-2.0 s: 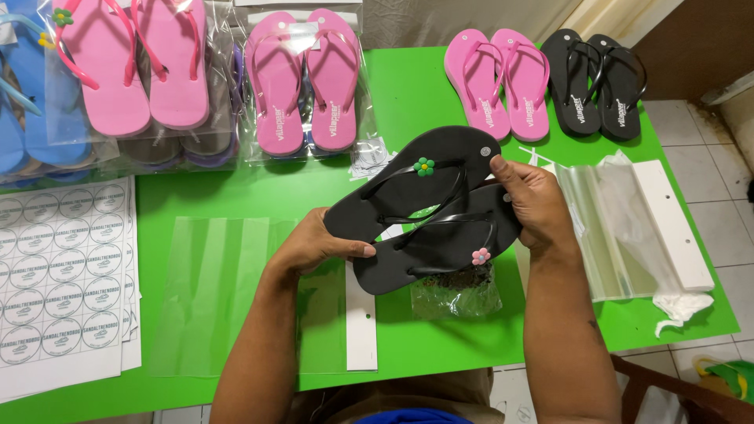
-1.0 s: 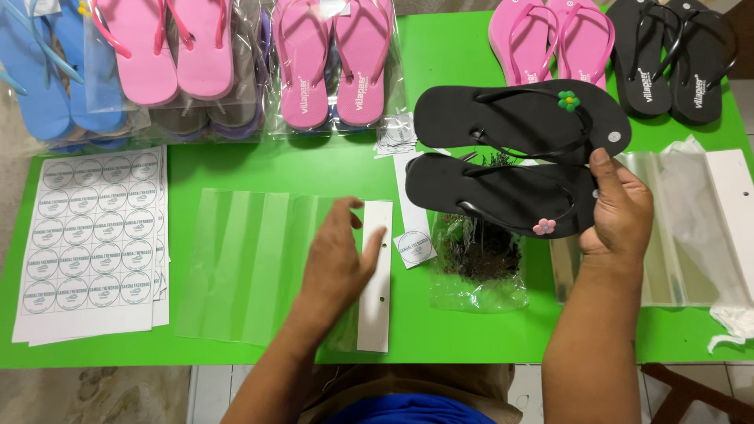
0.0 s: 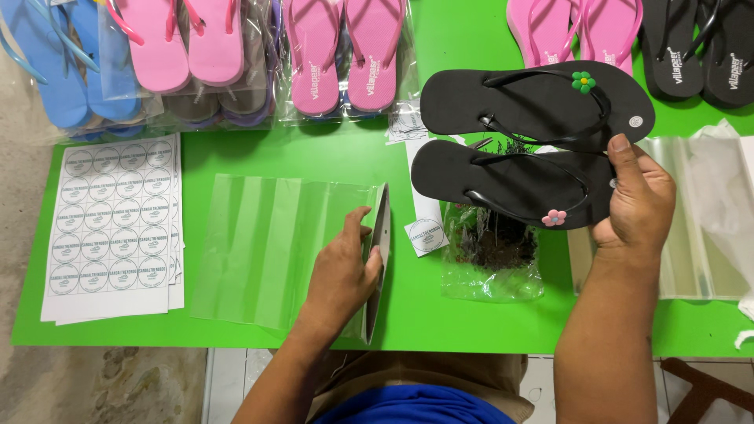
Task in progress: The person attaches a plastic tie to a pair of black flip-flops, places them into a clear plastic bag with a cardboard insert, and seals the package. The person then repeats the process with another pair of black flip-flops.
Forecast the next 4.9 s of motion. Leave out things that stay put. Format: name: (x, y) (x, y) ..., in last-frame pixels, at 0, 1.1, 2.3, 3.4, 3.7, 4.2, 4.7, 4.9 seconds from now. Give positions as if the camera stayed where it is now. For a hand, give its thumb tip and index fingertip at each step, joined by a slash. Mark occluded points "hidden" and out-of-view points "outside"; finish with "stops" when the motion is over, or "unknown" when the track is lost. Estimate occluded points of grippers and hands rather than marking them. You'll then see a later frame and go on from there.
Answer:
pair of black flip-flops with flower charms: (528, 144) (484, 199) (424, 221) (383, 288) (374, 294) (373, 299) (359, 290) (358, 295)
clear plastic bag with white header: (295, 258) (287, 265) (283, 258) (259, 235) (260, 240) (270, 248) (251, 238) (248, 231)
left hand: (376, 248)/(364, 206) (366, 225)/(339, 188) (386, 224)/(361, 174) (322, 333)/(299, 294) (309, 329)/(305, 311) (319, 314)/(301, 282) (328, 295)/(323, 277) (319, 283)/(312, 268)
right hand: (619, 138)/(606, 134) (554, 207)/(562, 198) (481, 205)/(476, 203) (450, 296)/(429, 302) (428, 303)/(406, 305) (424, 307)/(408, 324) (412, 291)/(390, 311) (397, 357)/(391, 308)

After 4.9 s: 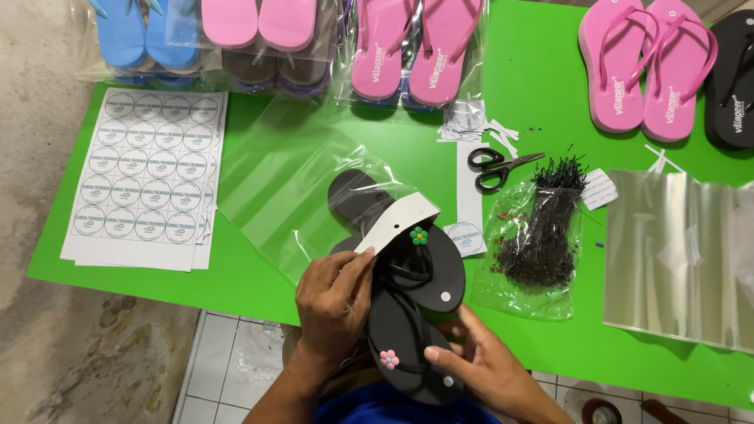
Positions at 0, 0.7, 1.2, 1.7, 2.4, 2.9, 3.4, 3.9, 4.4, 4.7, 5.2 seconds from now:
pair of black flip-flops with flower charms: (398, 283) (381, 249) (379, 256) (370, 227) (351, 226) (365, 219) (360, 224) (355, 221) (347, 223) (355, 219) (357, 214)
clear plastic bag with white header: (324, 198) (323, 199) (322, 196) (340, 194) (326, 200) (348, 200) (344, 203) (342, 201) (346, 211) (351, 206) (360, 218)
left hand: (371, 263)/(369, 247) (382, 275)/(387, 257) (374, 257)/(373, 240) (377, 268)/(384, 250) (341, 278)/(338, 262) (364, 287)/(359, 267) (386, 292)/(356, 248) (371, 273)/(374, 249) (354, 305)/(334, 288) (344, 306)/(335, 294) (385, 326)/(374, 326)
right hand: (433, 350)/(427, 302) (421, 316)/(413, 295) (432, 344)/(422, 302) (412, 305)/(413, 284) (397, 324)/(405, 280) (396, 310)/(417, 294) (427, 267)/(421, 286) (425, 271)/(410, 283) (407, 288)/(410, 301) (393, 296)/(389, 312) (386, 298)/(375, 292)

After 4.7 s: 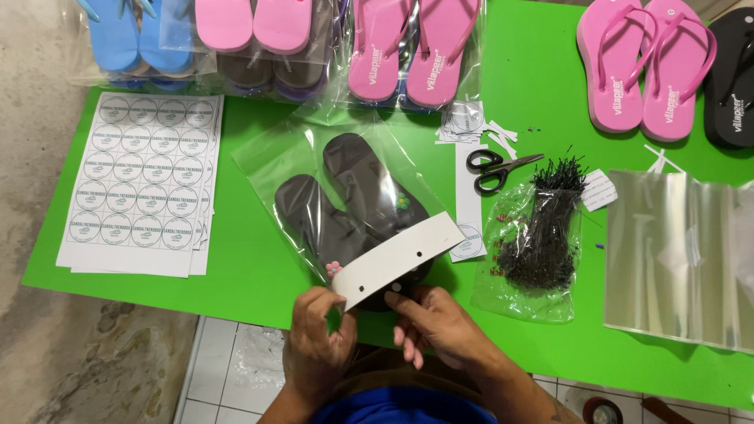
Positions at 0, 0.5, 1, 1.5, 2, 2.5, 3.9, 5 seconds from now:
pair of black flip-flops with flower charms: (353, 221) (355, 217) (347, 217) (347, 213) (343, 203) (340, 215) stops
clear plastic bag with white header: (350, 210) (359, 222) (347, 219) (354, 220) (353, 224) (358, 237) (352, 233) (351, 234)
left hand: (344, 310)/(335, 299) (385, 330)/(374, 331) (401, 320)/(402, 288) (409, 307)/(422, 273) (398, 306)/(386, 275) (311, 242)/(296, 221) (304, 247)/(289, 223) (300, 242)/(267, 222)
right hand: (393, 299)/(389, 315) (386, 301)/(374, 295) (434, 281)/(420, 287) (421, 274)/(416, 259) (397, 260)/(406, 255) (385, 279)/(392, 265) (389, 260)/(412, 228) (444, 301)/(446, 285)

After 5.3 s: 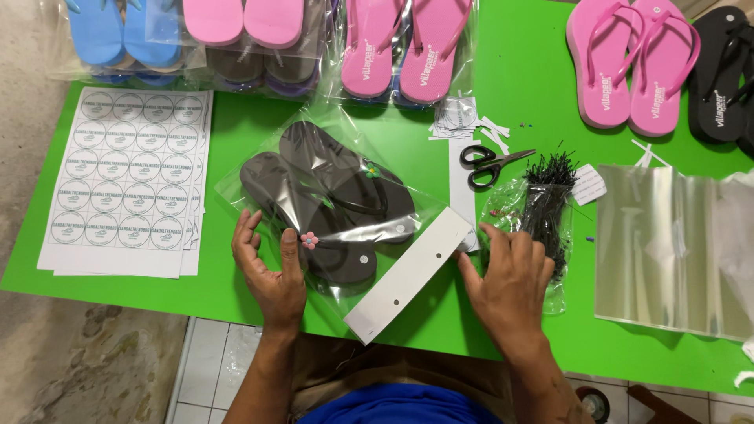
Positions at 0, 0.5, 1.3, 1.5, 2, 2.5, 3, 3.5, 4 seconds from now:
small square paper logo label: (470, 241) (474, 230) (484, 214) (491, 217) (529, 220) (473, 274) (449, 330) (392, 257) (378, 244)
left hand: (291, 233)/(259, 214) (294, 231)/(268, 214) (294, 231)/(268, 215) (292, 232)/(265, 214) (312, 254)/(285, 242) (440, 294)/(428, 282) (424, 331)/(417, 316) (405, 324)/(404, 322) (342, 276)/(323, 266)
right hand: (461, 260)/(484, 228) (453, 244)/(465, 202) (472, 228)/(478, 206) (484, 234)/(493, 203) (512, 237)/(508, 235) (453, 285)/(442, 282) (457, 335)/(455, 333) (420, 278)/(414, 283) (443, 266)/(426, 277)

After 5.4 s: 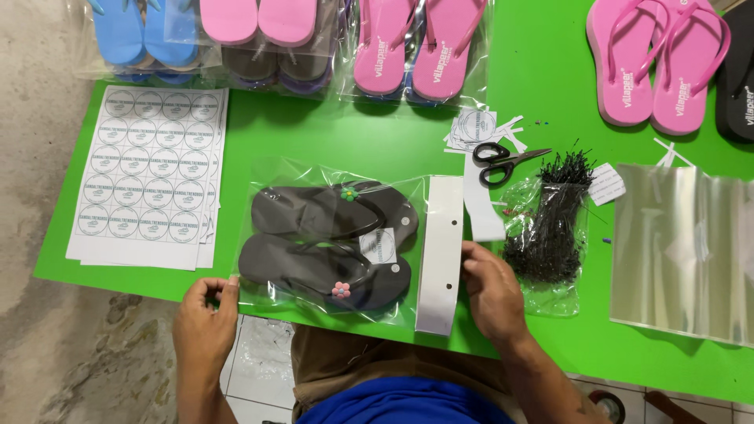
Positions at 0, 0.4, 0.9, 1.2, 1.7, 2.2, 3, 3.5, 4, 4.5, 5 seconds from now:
pair of black flip-flops with flower charms: (330, 244) (332, 254) (343, 254) (358, 265) (362, 271) (371, 243) (386, 233) (385, 237) (378, 240) (377, 256) (380, 258)
clear plastic bag with white header: (348, 245) (347, 245) (352, 243) (361, 254) (367, 259) (369, 229) (384, 217) (383, 223) (378, 224) (379, 240) (381, 243)
small square paper logo label: (377, 245) (377, 233) (380, 216) (386, 220) (388, 225) (372, 191) (374, 180) (378, 186) (374, 186) (380, 202) (384, 204)
left hand: (234, 279)/(227, 292) (264, 342)/(256, 354) (256, 227)/(249, 232) (262, 264)/(259, 276) (327, 178)/(331, 175) (326, 148)/(321, 156) (319, 140)/(318, 145) (318, 151)/(326, 153) (314, 141)/(326, 137) (321, 138)/(341, 144) (329, 142)/(346, 151)
right hand: (466, 257)/(442, 245) (438, 220)/(444, 220) (439, 182)/(444, 181) (438, 179)/(445, 182) (456, 170)/(463, 155) (464, 171)/(476, 155) (477, 236)/(465, 245) (424, 322)/(421, 331) (452, 162)/(468, 136) (461, 147)/(436, 152) (462, 147)/(442, 149)

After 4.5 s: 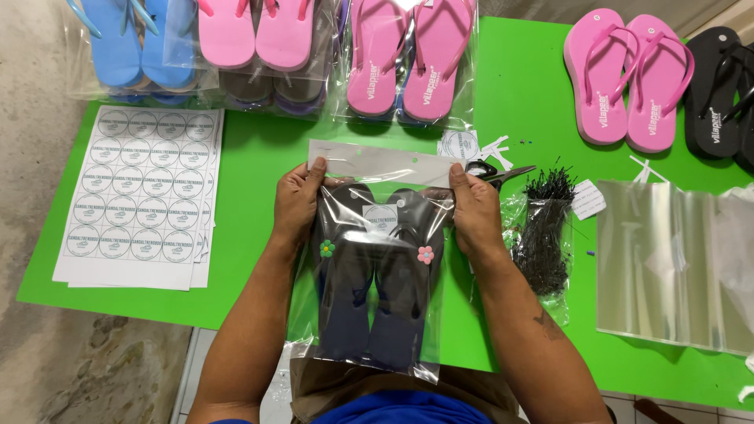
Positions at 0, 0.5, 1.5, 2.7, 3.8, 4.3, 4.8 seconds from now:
pair of black flip-flops with flower charms: (376, 273) (378, 275) (377, 264) (378, 256) stops
clear plastic bag with white header: (377, 257) (379, 260) (376, 248) (375, 243) stops
small square paper logo label: (379, 220) (382, 222) (376, 211) (371, 205) stops
left hand: (322, 157)/(341, 163) (330, 162)/(346, 171) (323, 158)/(336, 160) (397, 140)/(385, 127) (295, 130)/(280, 129) (305, 148)/(300, 160) (297, 185)/(288, 183)
right hand: (457, 167)/(432, 172) (458, 167)/(439, 169) (441, 175)/(432, 184) (460, 323)/(458, 332) (371, 418)/(356, 414) (319, 338)/(295, 341) (386, 389)/(381, 389)

